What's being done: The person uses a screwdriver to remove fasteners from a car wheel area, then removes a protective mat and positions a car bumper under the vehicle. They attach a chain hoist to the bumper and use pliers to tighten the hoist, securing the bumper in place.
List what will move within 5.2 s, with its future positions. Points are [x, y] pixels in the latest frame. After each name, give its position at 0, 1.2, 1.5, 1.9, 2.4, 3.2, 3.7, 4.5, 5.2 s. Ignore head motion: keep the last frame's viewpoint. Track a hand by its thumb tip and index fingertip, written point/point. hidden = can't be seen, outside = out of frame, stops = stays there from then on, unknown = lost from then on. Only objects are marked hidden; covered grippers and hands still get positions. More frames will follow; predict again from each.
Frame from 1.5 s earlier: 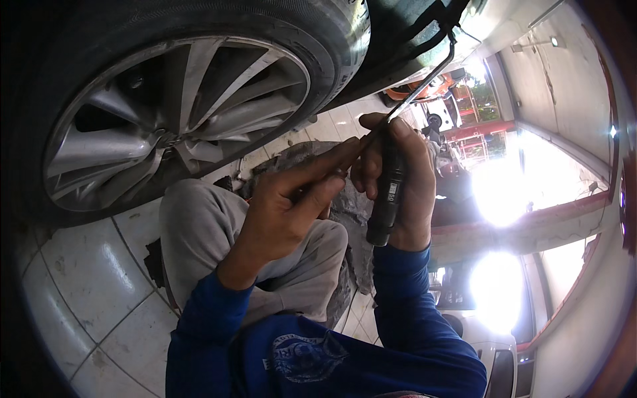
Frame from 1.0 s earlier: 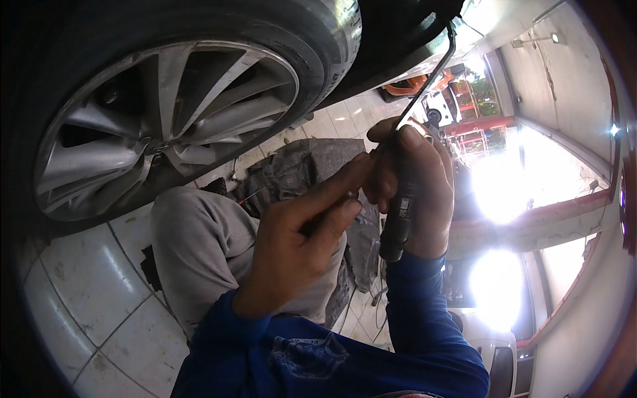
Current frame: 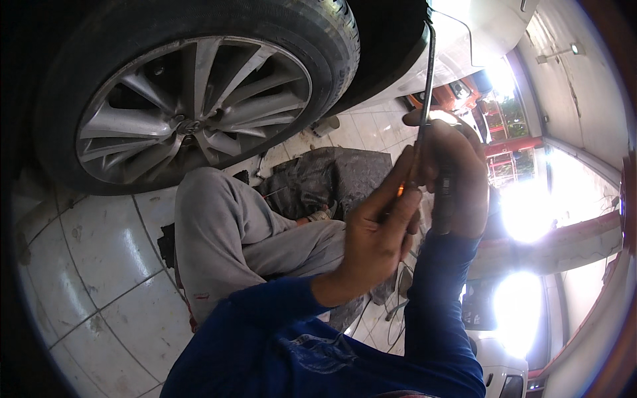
bent pry tool with wooden handle: [419, 142] [354, 112] [356, 108] [361, 119] [343, 112] [338, 117] [355, 116] [350, 112] [373, 115]
black flashlight: [445, 189] [378, 153] [378, 154] [383, 162] [366, 162] [361, 171] [404, 165] [397, 159] [423, 162]
left hand: [416, 196]/[409, 149] [305, 150]/[332, 126] [306, 146]/[334, 123] [336, 149]/[349, 126] [293, 146]/[325, 124] [307, 157]/[324, 132] [321, 161]/[334, 132] [308, 145]/[330, 125] [343, 169]/[357, 129]
right hand: [442, 122]/[412, 122] [362, 91]/[367, 97] [367, 89]/[368, 92] [367, 108]/[367, 97] [349, 100]/[352, 96] [348, 107]/[345, 102] [415, 84]/[375, 73] [406, 78]/[373, 73] [445, 77]/[393, 64]

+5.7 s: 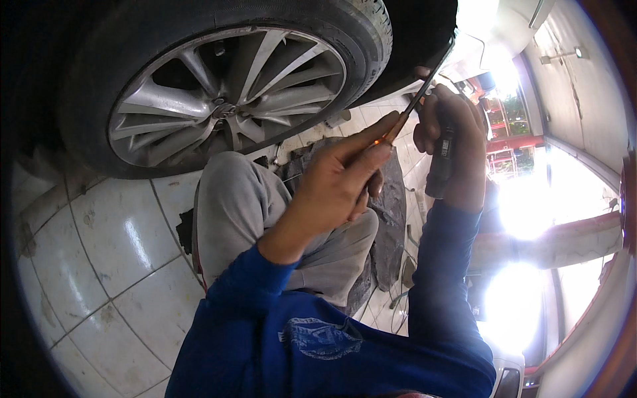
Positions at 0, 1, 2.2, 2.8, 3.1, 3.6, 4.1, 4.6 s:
bent pry tool with wooden handle: [409, 109] [354, 51] [399, 51] [377, 45] [379, 17] [370, 30] [401, 18] [376, 78]
black flashlight: [444, 147] [411, 114] [445, 126] [395, 77] [391, 70] [388, 71] [394, 76] [397, 80]
left hand: [383, 148]/[392, 120] [286, 52]/[312, 54] [367, 62]/[365, 28] [378, 64]/[357, 38] [382, 28]/[357, 2] [368, 39]/[349, 17] [420, 33]/[389, 6] [359, 123]/[362, 76]
right hand: [448, 84]/[420, 84] [422, 47]/[399, 74] [463, 62]/[434, 81] [426, 34]/[406, 6] [433, 24]/[410, 5] [422, 22]/[406, 7] [436, 32]/[418, 8] [431, 40]/[411, 30]

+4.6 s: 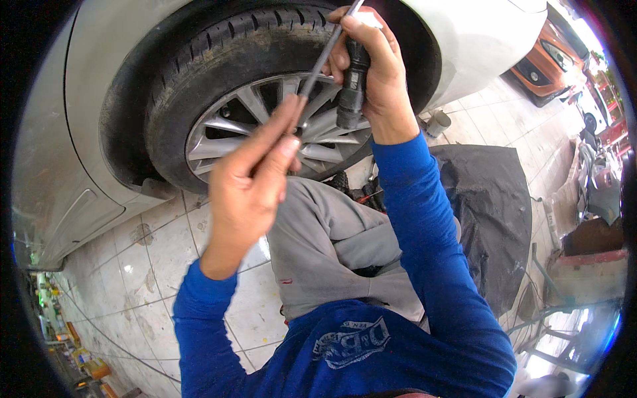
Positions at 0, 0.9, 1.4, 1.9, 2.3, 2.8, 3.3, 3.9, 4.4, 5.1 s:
bent pry tool with wooden handle: [305, 94] [357, 111] [353, 110] [414, 108] [489, 86] [383, 132] [359, 112] [365, 107] [385, 103] [301, 120]
black flashlight: [354, 78] [389, 90] [401, 79] [416, 76] [435, 92] [420, 121] [392, 110] [394, 100] [403, 155] [405, 180]
left hand: [292, 140]/[291, 99] [353, 164]/[345, 122] [349, 165]/[340, 115] [422, 173]/[402, 117] [546, 163]/[477, 85] [392, 207]/[383, 141] [342, 154]/[358, 115] [345, 150]/[363, 106] [377, 147]/[396, 105] [301, 162]/[289, 119]
right hand: [353, 20]/[334, 25] [379, 34]/[353, 36] [368, 25]/[350, 32] [405, 33]/[369, 30] [442, 13]/[389, 12] [410, 59]/[396, 63] [362, 48]/[364, 57] [370, 30]/[366, 45] [394, 164]/[401, 155] [347, 105]/[341, 100]

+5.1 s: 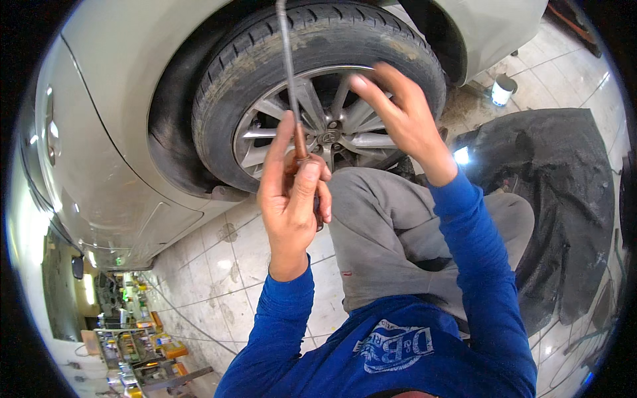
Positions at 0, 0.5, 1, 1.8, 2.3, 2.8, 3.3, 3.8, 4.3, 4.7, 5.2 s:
bent pry tool with wooden handle: [297, 117] [301, 102] [270, 50] [304, 160] [365, 108] [336, 108] [363, 198] [369, 164] [355, 129] [348, 121] [357, 111]
black flashlight: [466, 159] [466, 159] [466, 159] hidden hidden hidden [469, 168] [488, 136] [299, 75] [281, 79] [343, 58]
left hand: [302, 158]/[289, 119] [306, 140]/[282, 103] [282, 66]/[273, 38] [309, 194]/[300, 158] [363, 157]/[364, 107] [340, 152]/[329, 117] [360, 224]/[360, 201] [362, 204]/[358, 171] [355, 184]/[349, 137] [350, 170]/[350, 130] [362, 164]/[354, 119]
right hand: [357, 87]/[359, 83] [282, 4]/[271, 27] outside outside outside [441, 35]/[443, 35] [457, 170]/[468, 167] [467, 138]/[485, 139] outside/[314, 40] outside/[291, 44] outside/[361, 21]

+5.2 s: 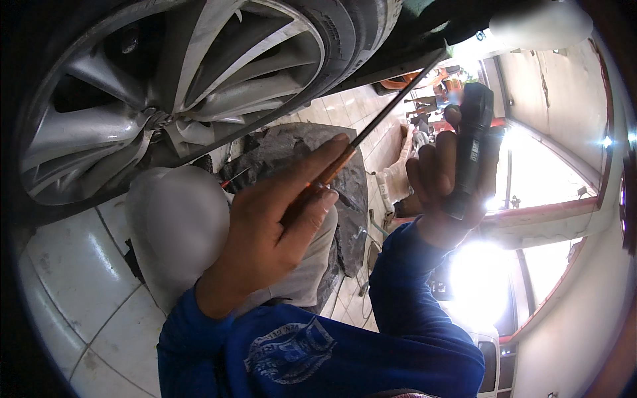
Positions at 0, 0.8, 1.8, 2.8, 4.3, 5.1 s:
bent pry tool with wooden handle: [358, 140] [258, 182] hidden hidden hidden [248, 185]
black flashlight: [470, 149] [290, 221] [421, 112] [454, 58] [460, 68] [376, 120]
small red-handled screwdriver: [232, 178] [232, 178] [404, 82] [449, 32] [476, 36] [290, 87]
left hand: [328, 201]/[337, 141] [254, 192]/[250, 178] [347, 136]/[365, 92] [416, 72]/[436, 50] [434, 68]/[451, 52] [320, 117]/[328, 89]
right hand: [503, 137]/[445, 95] [286, 208]/[280, 219] [461, 97]/[416, 85] [458, 57]/[430, 52] [457, 55]/[426, 33] [387, 87]/[366, 69]

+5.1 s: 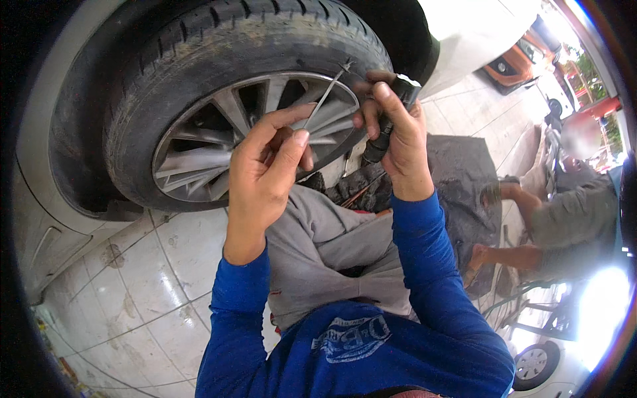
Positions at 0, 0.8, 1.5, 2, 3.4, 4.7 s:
black flashlight: [390, 117] [367, 185] [372, 183] [365, 183] [377, 184] [393, 162]
small red-handled screwdriver: [314, 113] [337, 191] [343, 171] [345, 183] stops
small black fastener clip: [346, 66] [356, 170] hidden hidden hidden hidden
left hand: [306, 132]/[314, 110] [347, 194]/[349, 192] [358, 174]/[353, 164] outside [431, 59]/[418, 50] [334, 194]/[328, 189]
right hand: [379, 85]/[365, 76] [355, 170]/[357, 178] [371, 175]/[372, 178] [360, 177]/[365, 179] [369, 176]/[368, 179] [382, 156]/[391, 161]

